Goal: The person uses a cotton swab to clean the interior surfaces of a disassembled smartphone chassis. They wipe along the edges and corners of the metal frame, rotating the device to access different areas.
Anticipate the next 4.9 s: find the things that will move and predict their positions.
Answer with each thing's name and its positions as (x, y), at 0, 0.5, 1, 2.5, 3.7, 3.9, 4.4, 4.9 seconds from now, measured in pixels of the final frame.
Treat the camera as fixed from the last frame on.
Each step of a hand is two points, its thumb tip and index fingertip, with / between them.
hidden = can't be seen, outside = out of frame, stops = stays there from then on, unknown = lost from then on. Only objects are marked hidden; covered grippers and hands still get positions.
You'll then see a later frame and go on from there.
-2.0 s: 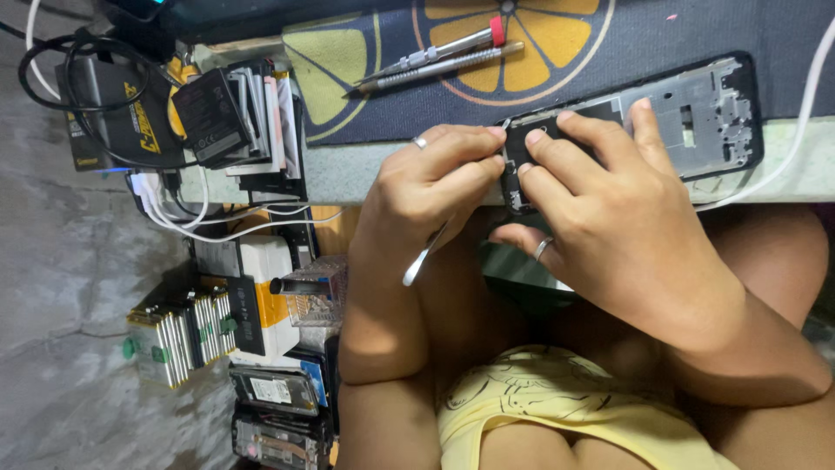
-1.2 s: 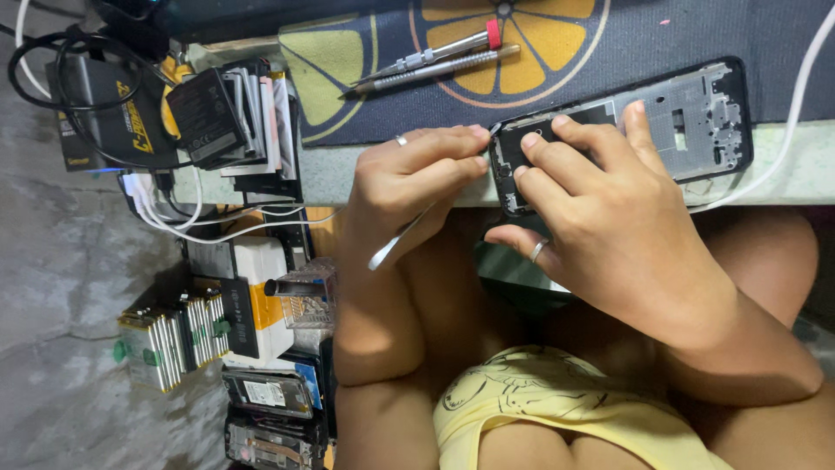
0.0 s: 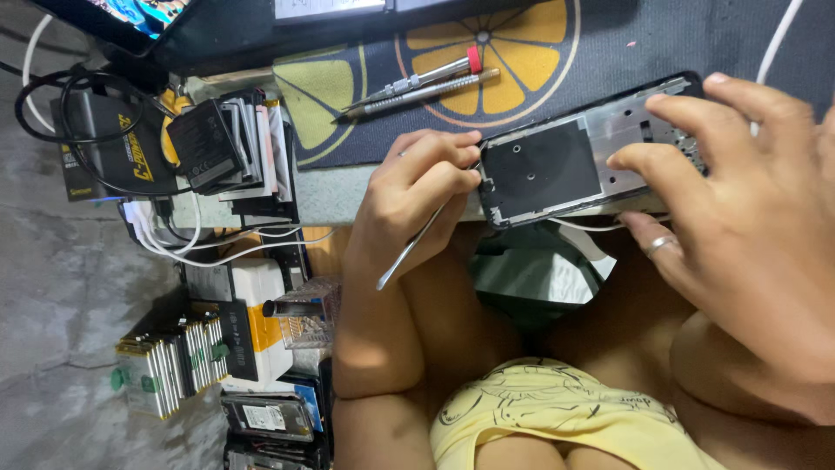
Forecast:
disassembled smartphone chassis: (598, 151) (561, 132) (557, 112) (545, 135) stops
thin swab-like metal scraper: (431, 222) (423, 241) (423, 256) (451, 300) (458, 301) (459, 301) (464, 303) (467, 305)
left hand: (475, 182)/(464, 179) (449, 192)/(450, 186) (465, 209)/(462, 204) (480, 239)/(473, 244) (480, 247)/(473, 257) (479, 247)/(474, 257) (478, 251)/(473, 261) (482, 256)/(476, 266)
right hand: (628, 215)/(626, 161) (654, 179)/(656, 155) (567, 174)/(544, 138) (555, 206)/(553, 175) stops

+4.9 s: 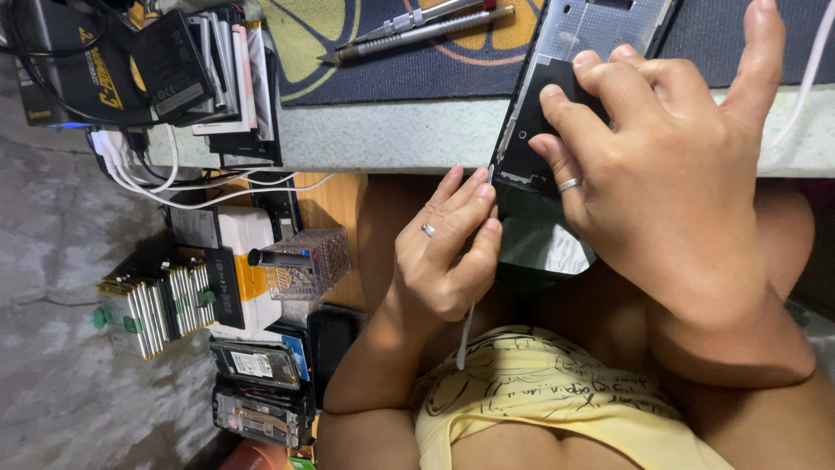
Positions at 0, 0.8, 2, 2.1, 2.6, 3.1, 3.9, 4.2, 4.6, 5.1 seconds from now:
thin swab-like metal scraper: (476, 268) (482, 259) (477, 258) (475, 261) (480, 255) (478, 250) (464, 262) (466, 262) (477, 255) (484, 243)
left hand: (497, 216)/(490, 226) (499, 206)/(497, 210) (500, 214)/(496, 214) (502, 217)/(494, 215) (498, 203)/(499, 201) (493, 206)/(500, 196) (496, 208)/(492, 212) (495, 211)/(492, 211) (501, 204)/(499, 203) (508, 184)/(505, 190)

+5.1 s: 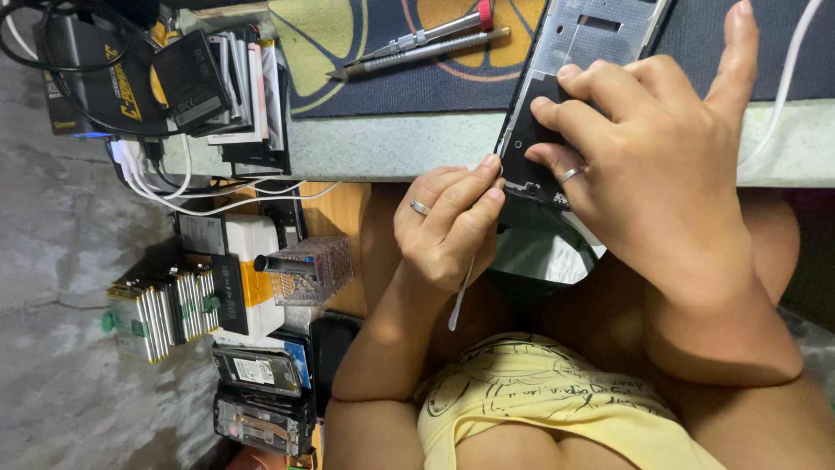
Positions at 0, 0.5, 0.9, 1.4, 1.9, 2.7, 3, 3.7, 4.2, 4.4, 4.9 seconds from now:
thin swab-like metal scraper: (478, 236) (474, 233) (471, 244) (474, 240) (479, 229) (473, 236) (473, 238) (479, 230) (477, 232) (485, 214) (479, 224)
left hand: (500, 182)/(496, 186) (499, 178)/(493, 186) (494, 190)/(490, 195) (490, 202)/(493, 193) (488, 193)/(496, 179) (488, 195)/(491, 191) (495, 187)/(491, 188) (494, 187)/(496, 180) (492, 180)/(497, 178) (495, 178)/(498, 167) (494, 180)/(500, 174)

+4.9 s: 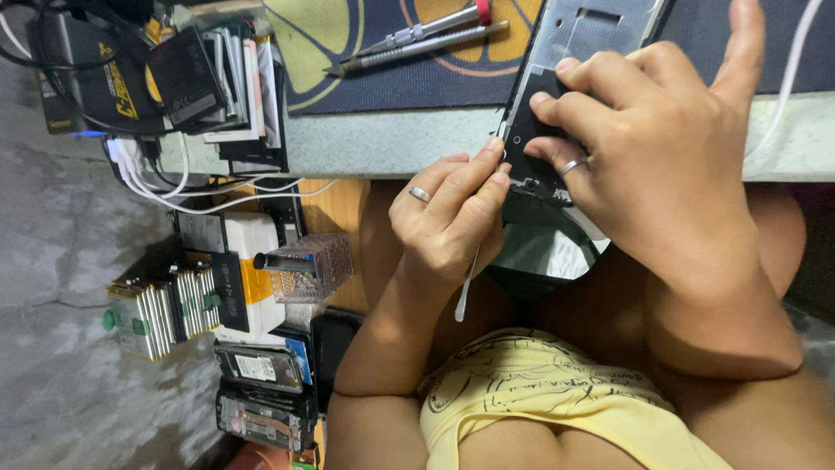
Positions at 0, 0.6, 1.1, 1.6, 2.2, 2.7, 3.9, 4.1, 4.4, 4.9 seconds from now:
thin swab-like metal scraper: (481, 222) (485, 223) (486, 222) (489, 216) (470, 208) (486, 228) (491, 219) (494, 211) (481, 229) (489, 219)
left hand: (496, 176)/(503, 171) (502, 173)/(503, 169) (499, 180)/(505, 172) (500, 182)/(508, 164) (503, 151)/(490, 160) (509, 173)/(503, 178) (501, 172)/(502, 168) (502, 166)/(503, 162) (504, 173)/(499, 179) (503, 173)/(504, 169)

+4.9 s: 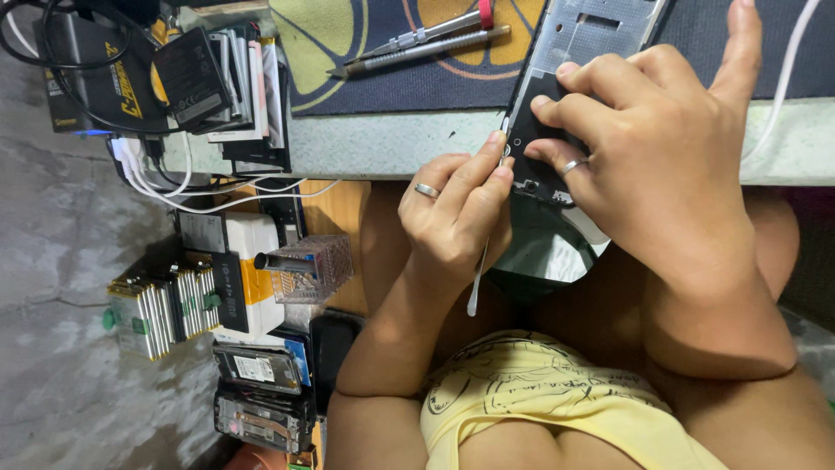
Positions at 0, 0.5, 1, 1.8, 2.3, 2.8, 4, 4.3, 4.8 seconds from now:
thin swab-like metal scraper: (489, 217) (493, 208) (496, 209) (494, 207) (499, 202) (499, 188) (489, 198) stops
left hand: (503, 171)/(504, 167) (503, 163)/(509, 153) (506, 167)/(507, 160) (504, 168)/(507, 160) (509, 160)/(514, 148) (505, 159)/(511, 140) (515, 144)/(511, 150) stops

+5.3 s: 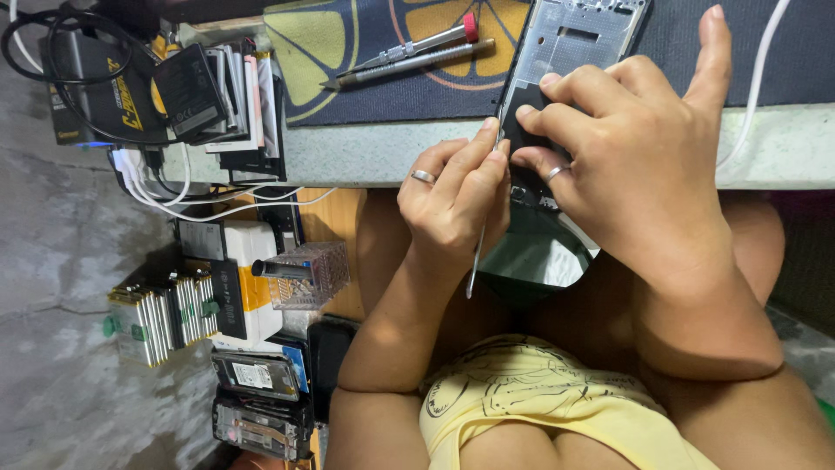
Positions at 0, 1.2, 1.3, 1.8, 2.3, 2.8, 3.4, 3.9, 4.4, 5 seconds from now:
disassembled smartphone chassis: (556, 101) (554, 97) (554, 98) (556, 100) (554, 101) (552, 99) (559, 100) (557, 101) (560, 106) (563, 118)
thin swab-like metal scraper: (488, 204) (490, 202) (491, 204) (491, 203) (499, 200) (499, 180) (500, 177) (501, 161) (503, 161) (431, 176)
left hand: (504, 150)/(497, 149) (504, 155)/(499, 153) (504, 155)/(500, 153) (505, 156)/(501, 154) (508, 160)/(505, 150) (507, 150)/(508, 121) (512, 144)/(512, 116) (512, 124)/(511, 108) (515, 121)/(517, 102) (492, 112)/(473, 116)
right hand: (540, 162)/(542, 131) (540, 162)/(542, 131) (541, 162)/(541, 132) (541, 163)/(541, 131) (541, 161)/(540, 131) (547, 160)/(544, 134) (543, 157)/(544, 133) (544, 158)/(547, 135) (544, 158)/(549, 137) (534, 168)/(543, 149)

